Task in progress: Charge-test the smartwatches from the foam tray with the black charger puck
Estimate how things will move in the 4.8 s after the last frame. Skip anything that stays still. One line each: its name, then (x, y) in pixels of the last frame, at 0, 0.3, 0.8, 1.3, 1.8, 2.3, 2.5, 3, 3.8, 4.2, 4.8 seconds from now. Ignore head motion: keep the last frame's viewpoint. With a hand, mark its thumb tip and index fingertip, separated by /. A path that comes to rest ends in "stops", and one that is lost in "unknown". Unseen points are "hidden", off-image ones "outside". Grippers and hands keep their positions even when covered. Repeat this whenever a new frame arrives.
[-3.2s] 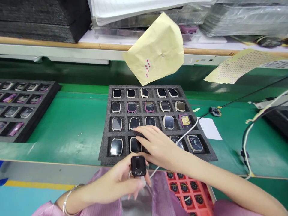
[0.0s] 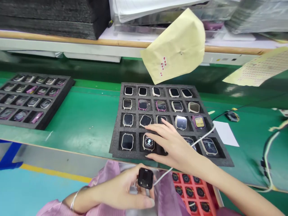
black charger puck with white cable: (145, 178) (132, 172) (119, 158) (121, 156) hidden hidden hidden hidden (116, 169) (175, 163) (234, 136)
silver smartwatch: (127, 142) (127, 141) (133, 132) (136, 137) (129, 156) (129, 158) (129, 158) (130, 158) (128, 141) stops
left hand: (154, 210)/(153, 187) (139, 193)/(140, 174) (126, 174)/(130, 158) (129, 175)/(134, 155) (136, 160)/(136, 156) (136, 161)/(138, 158) (135, 161)/(137, 158) (136, 162)/(134, 160) (118, 189)/(126, 166) (131, 173)/(103, 134) (122, 146)/(117, 135)
right hand: (149, 149)/(145, 137) (127, 146)/(130, 137) (133, 138)/(132, 130) (133, 147)/(130, 132) (128, 163)/(123, 150) (127, 167)/(125, 152) (127, 166)/(125, 152) (127, 168)/(125, 151) (127, 150)/(124, 130) (218, 170)/(200, 164) (241, 146)/(219, 137)

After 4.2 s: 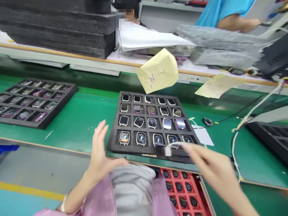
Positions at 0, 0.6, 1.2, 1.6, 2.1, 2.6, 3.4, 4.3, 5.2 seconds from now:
black charger puck with white cable: (162, 150) (205, 133) hidden hidden hidden hidden hidden hidden hidden
silver smartwatch: (141, 139) (141, 139) (141, 139) (142, 131) (157, 115) (154, 117) (155, 121) (155, 122) (155, 124)
silver smartwatch: (125, 137) (125, 137) (125, 137) (130, 128) (141, 112) (140, 117) (141, 123) stops
black foam tray of smartwatches: (152, 122) (154, 121) (155, 116) stops
left hand: (128, 160)/(108, 126) (119, 145)/(116, 134) (129, 127)/(127, 126) (135, 127)/(133, 129) (147, 109)/(145, 109) (146, 121)/(147, 115) (146, 127)/(148, 121) (144, 128)/(147, 121) (144, 126)/(146, 119)
right hand: (189, 149)/(179, 149) (209, 140)/(196, 136) (172, 129)/(167, 128) (140, 133)/(141, 128) (155, 112)/(150, 107) (156, 116)/(151, 108) (156, 120)/(150, 114) (156, 122)/(151, 115) (155, 123)/(149, 117)

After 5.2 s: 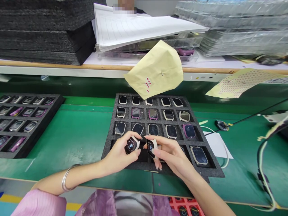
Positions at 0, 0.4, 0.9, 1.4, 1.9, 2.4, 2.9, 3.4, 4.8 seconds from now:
silver smartwatch: (152, 148) (153, 148) (155, 142) (154, 146) (152, 146) (151, 151) stops
silver smartwatch: (132, 145) (131, 145) (134, 142) (135, 146) (128, 146) (129, 149) (130, 150) (128, 150) (127, 148)
left hand: (138, 149)/(141, 139) (138, 149)/(140, 138) (138, 150)/(140, 131) (134, 149)/(139, 136) (139, 152)/(134, 144) (139, 155)/(136, 145) (138, 155)/(137, 145) (136, 154)/(137, 145) (137, 153)/(135, 145)
right hand: (152, 149)/(144, 137) (154, 150)/(146, 136) (158, 143)/(150, 129) (155, 146)/(148, 131) (155, 149)/(148, 136) (151, 155)/(143, 140) stops

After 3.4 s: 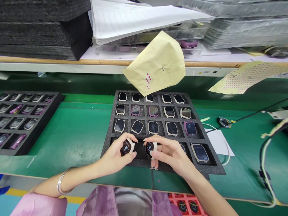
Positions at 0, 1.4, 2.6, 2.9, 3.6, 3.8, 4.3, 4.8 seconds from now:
silver smartwatch: (151, 149) (151, 149) (153, 143) (153, 144) (150, 148) stops
left hand: (136, 152)/(136, 142) (136, 151)/(134, 142) (133, 149)/(137, 133) (133, 149)/(137, 134) (136, 153)/(134, 145) stops
right hand: (150, 151)/(144, 140) (150, 151)/(143, 138) (153, 147)/(147, 128) (153, 145)/(148, 129) (152, 152)/(146, 136) (152, 152)/(144, 137) stops

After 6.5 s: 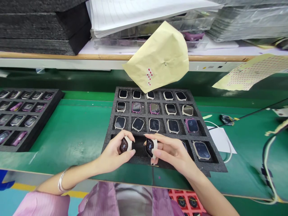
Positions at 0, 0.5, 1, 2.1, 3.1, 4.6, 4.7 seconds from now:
silver smartwatch: (151, 148) (154, 139) (154, 144) (152, 148) stops
silver smartwatch: (126, 145) (132, 140) (133, 143) (127, 146) (127, 146) stops
left hand: (136, 149)/(132, 142) (133, 140)/(137, 130) (133, 144)/(138, 132) (134, 150)/(133, 143) (134, 152)/(131, 145) (132, 149)/(129, 143) (132, 149)/(129, 145)
right hand: (153, 150)/(144, 135) (158, 140)/(149, 127) (156, 143)/(149, 126) (152, 153)/(145, 135) (152, 154)/(145, 138) (151, 153)/(145, 137) (151, 152)/(145, 137)

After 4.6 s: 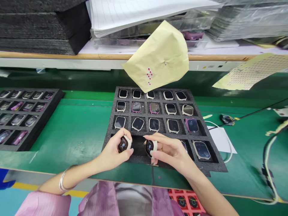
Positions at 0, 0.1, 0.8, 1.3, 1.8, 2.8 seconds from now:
silver smartwatch: (151, 148) (151, 148) (151, 147) (154, 143) (155, 144) (152, 146)
silver smartwatch: (125, 143) (125, 145) (125, 143) (132, 143) (133, 144) (127, 144)
left hand: (132, 149)/(129, 143) (132, 149)/(129, 144) (136, 149)/(131, 140) (131, 144)/(138, 133) (133, 147)/(139, 135) (137, 150)/(133, 142)
right hand: (151, 152)/(145, 137) (151, 151)/(145, 137) (152, 149)/(145, 134) (154, 145)/(148, 130) (153, 143)/(148, 129) (153, 151)/(145, 133)

